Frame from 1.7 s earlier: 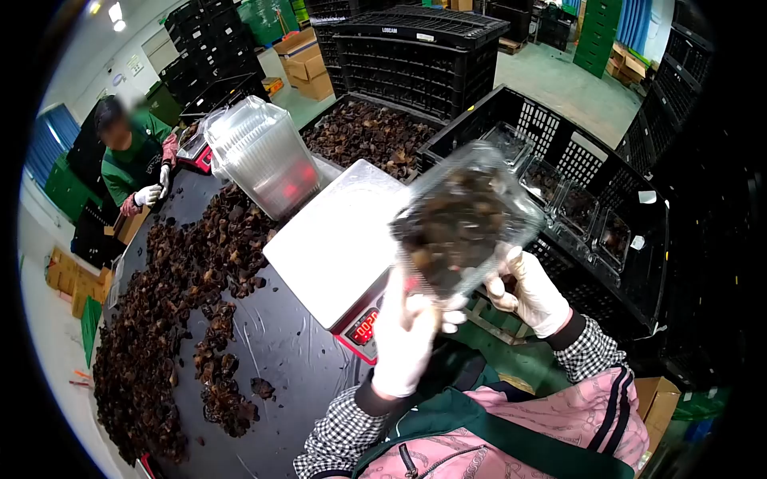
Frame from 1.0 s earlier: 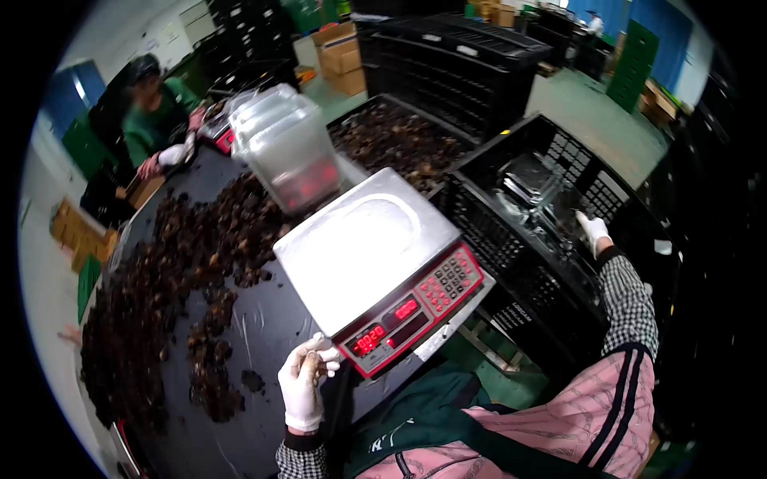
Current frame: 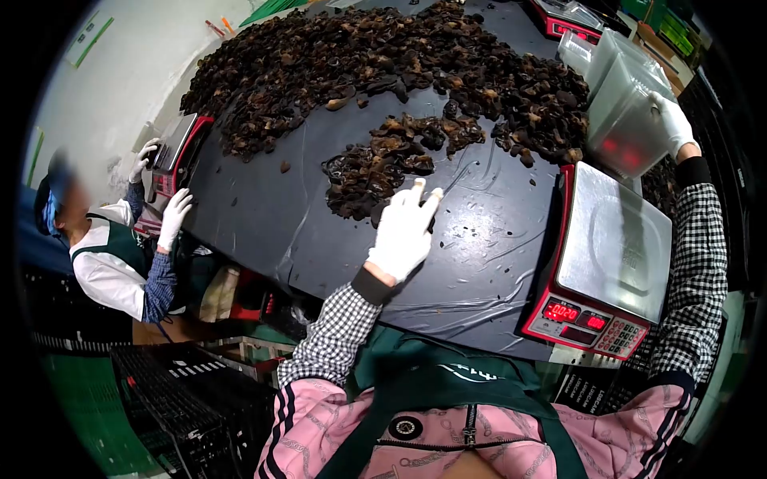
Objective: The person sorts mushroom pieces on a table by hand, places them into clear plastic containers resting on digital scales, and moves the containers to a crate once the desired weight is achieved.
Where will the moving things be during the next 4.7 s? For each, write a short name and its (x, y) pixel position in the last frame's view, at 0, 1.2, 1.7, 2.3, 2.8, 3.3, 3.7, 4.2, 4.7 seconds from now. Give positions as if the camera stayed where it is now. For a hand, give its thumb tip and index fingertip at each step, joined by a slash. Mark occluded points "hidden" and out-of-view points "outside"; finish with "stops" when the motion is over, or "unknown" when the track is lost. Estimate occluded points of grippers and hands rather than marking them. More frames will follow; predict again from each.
clear plastic clamshell container: (633, 122) (621, 255) (624, 245) (620, 251) stops
small bunch of dark mushroom pieces: hidden (435, 223) (644, 269) (624, 263) stops
brown mushroom piece: hidden hidden hidden (428, 158) (480, 270) (473, 291) (485, 313) (480, 320) (481, 326)
left hand: (420, 225)/(439, 191) (437, 228)/(440, 211) (634, 268)/(650, 245) (435, 180)/(439, 155) (474, 276)/(483, 258) (448, 166)/(429, 130) (466, 158)/(461, 144) (484, 162)/(486, 151) (413, 125)/(410, 116)
right hand: (649, 105)/(648, 98) (613, 307)/(627, 285) (670, 259)/(659, 236) (647, 270)/(655, 253) (501, 259)/(474, 257) (479, 298)/(470, 276) (491, 286)/(485, 289) (483, 304)/(466, 288) (486, 309)/(471, 294)

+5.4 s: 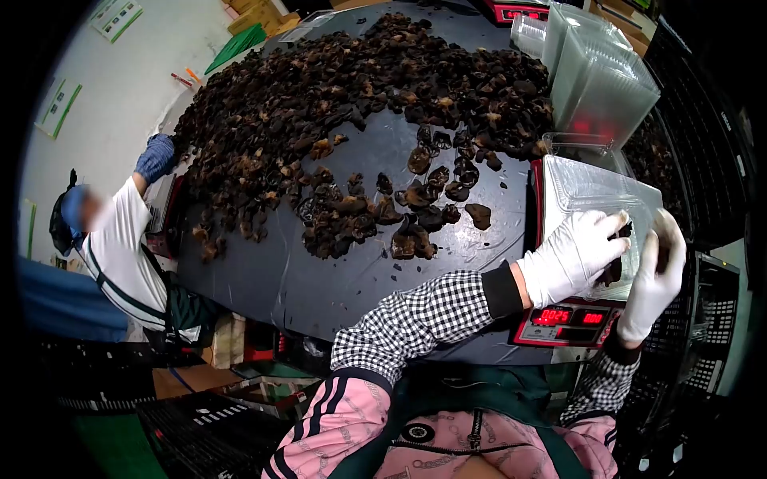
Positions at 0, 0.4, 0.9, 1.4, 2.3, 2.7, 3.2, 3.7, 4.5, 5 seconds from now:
brown mushroom piece: (660, 254) (632, 249) (631, 253) (631, 253) (631, 253) (631, 253) (631, 253) (631, 253) (631, 253) hidden
handful of dark mushroom pieces: hidden hidden hidden (455, 196) (456, 181) (460, 179) (452, 180) (446, 176) (494, 157) (631, 264)
left hand: (604, 271)/(624, 241) (449, 220)/(446, 171) (475, 185)/(456, 133) (450, 195)/(447, 182) (460, 172)/(443, 152) (454, 216)/(459, 143) (449, 200)/(454, 162) (445, 195)/(447, 160) (496, 161)/(507, 145) (622, 285)/(642, 257)
right hand: (653, 234)/(664, 214) (619, 278)/(628, 256) (487, 331)/(484, 320) (483, 336)/(482, 330) (479, 339)/(477, 331) (467, 344)/(466, 339) (462, 267)/(463, 251) (465, 190)/(474, 185) (572, 326)/(581, 311) (591, 313)/(603, 299)

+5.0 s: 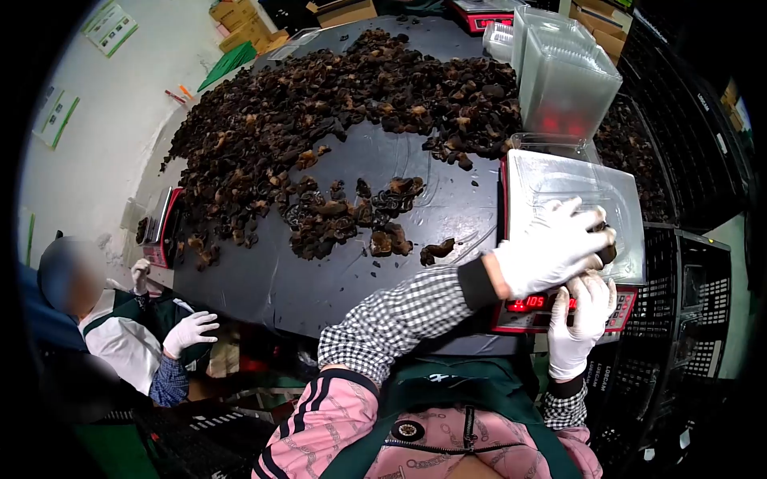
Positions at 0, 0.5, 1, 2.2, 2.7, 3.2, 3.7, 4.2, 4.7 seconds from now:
handful of dark mushroom pieces: (602, 243) (580, 241) stops
curled brown mushroom piece: (437, 250) (437, 250) (437, 250) (437, 250) (444, 255) (438, 280) (435, 299) (433, 325) (440, 333)
left hand: (589, 260)/(607, 231) (395, 197)/(412, 182) (397, 189)/(402, 181) (396, 201)/(402, 191) (440, 274)/(448, 249) (430, 289)/(441, 271) (425, 309)/(434, 290) (307, 376)/(299, 352) (380, 265)/(379, 249)
right hand: (563, 293)/(573, 277) (467, 330)/(464, 315) (594, 300)/(600, 279) (542, 318)/(539, 303) (459, 305)/(440, 303) (469, 293)/(447, 288) (445, 300)/(439, 298) (425, 311)/(414, 306) (432, 309)/(418, 318)

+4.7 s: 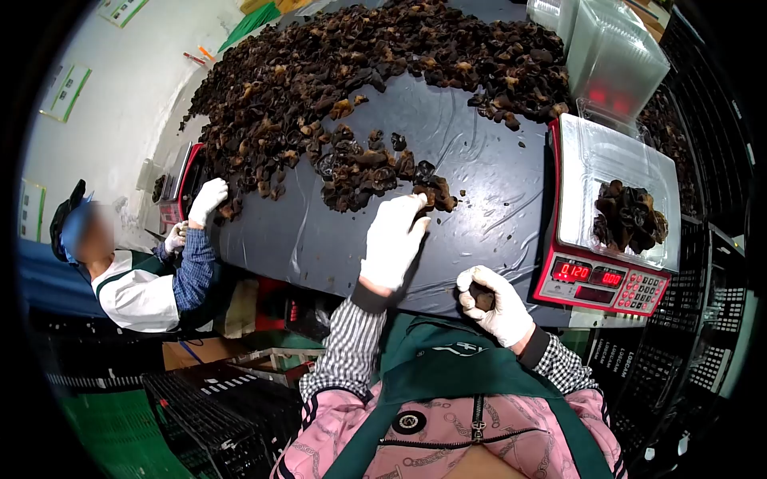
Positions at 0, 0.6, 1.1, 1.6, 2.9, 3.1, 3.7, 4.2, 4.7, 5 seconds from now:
curled brown mushroom piece: (482, 298) (491, 292) (493, 297) (530, 301) hidden hidden hidden hidden hidden hidden
glossy brown mushroom piece: (436, 194) (447, 197) (483, 267) (532, 271) (637, 203) stops
left hand: (425, 219)/(425, 202) (443, 208)/(453, 182) (455, 223)/(462, 187) (447, 172)/(456, 154) (631, 237)/(650, 195) (631, 225)/(646, 173) (617, 205)/(645, 194) (572, 195)/(598, 169) (393, 176)/(398, 172) (407, 175)/(408, 167)
right hand: (478, 271)/(462, 280) (489, 256)/(479, 267) (500, 270)/(475, 237) (555, 269)/(537, 248) (678, 198)/(679, 172) (678, 233)/(683, 208) (658, 243)/(667, 227) (655, 246)/(657, 237) (672, 268)/(675, 260) (677, 281)/(678, 274)

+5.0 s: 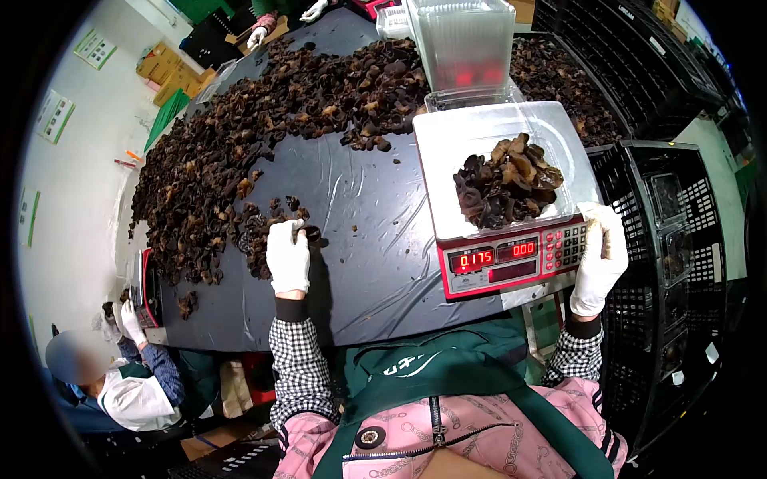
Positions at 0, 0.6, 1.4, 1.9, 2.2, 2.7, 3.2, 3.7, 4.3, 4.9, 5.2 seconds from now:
clear plastic clamshell container: (505, 175) (505, 175) (513, 181) (512, 184) (531, 192) (708, 293) hidden hidden hidden hidden hidden
clear plastic clamshell container: hidden hidden hidden hidden hidden hidden hidden hidden (465, 44) (455, 141) (467, 172)
small dark mushroom clump: (310, 234) (337, 234) (381, 234) (381, 234) (381, 234) (381, 234) (381, 234) (379, 249) (285, 210) (294, 199) (291, 201)
left hand: (300, 232)/(298, 224) (395, 158)/(390, 138) (460, 218)/(472, 190) (465, 218)/(467, 196) (483, 244)/(464, 191) (495, 263)/(500, 230) (361, 241)/(369, 223) (380, 251)/(380, 232) (280, 232)/(282, 208) (305, 201)/(297, 188) (302, 203)/(297, 195)
right hand: (594, 220)/(591, 212) (586, 225)/(587, 207) (574, 210)/(558, 215) (570, 209)/(561, 210) (577, 231)/(565, 224) (719, 304)/(715, 306) (714, 290)/(719, 293) (516, 21)/outside (469, 7)/(476, 9) (486, 189)/(458, 170) (497, 225)/(477, 209)

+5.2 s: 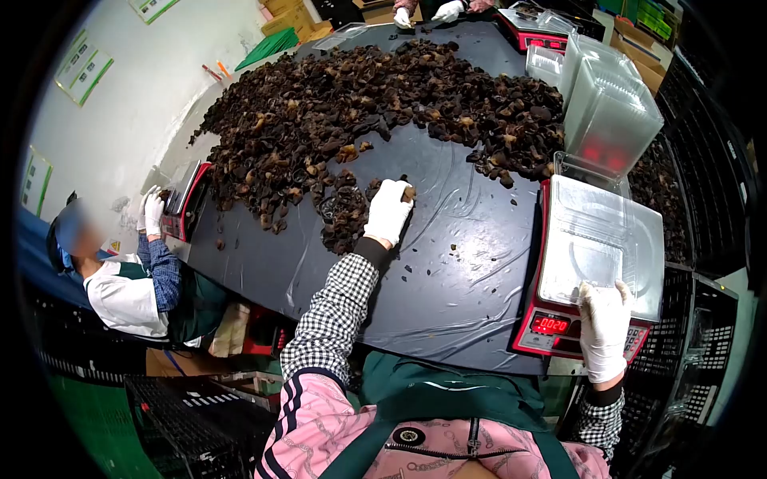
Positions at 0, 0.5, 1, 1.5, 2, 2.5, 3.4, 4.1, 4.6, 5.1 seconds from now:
clear plastic clamshell container: (584, 249) (585, 237) (574, 248) (609, 263) stops
small dark mushroom clump: (407, 194) (605, 250) (570, 283) stops
dark mushroom pieces: hidden hidden hidden hidden (463, 296) (447, 326) (442, 332) (438, 335) (391, 220) (374, 220)
left hand: (409, 198)/(408, 188) (600, 262)/(604, 247) (418, 180)/(417, 171) (392, 208)/(390, 199) (459, 303)/(463, 280) (373, 232)/(362, 204) (360, 245)/(350, 237) (349, 228)/(334, 203) (301, 255)/(298, 235) (347, 216)/(336, 198)
right hand: (587, 305)/(584, 286) (571, 306)/(575, 297) (568, 308)/(573, 290) (596, 322)/(617, 294) (478, 275)/(452, 276) (444, 297)/(436, 314) (440, 303)/(430, 320) (434, 307)/(424, 327) (405, 216)/(387, 199) (366, 227)/(371, 218)

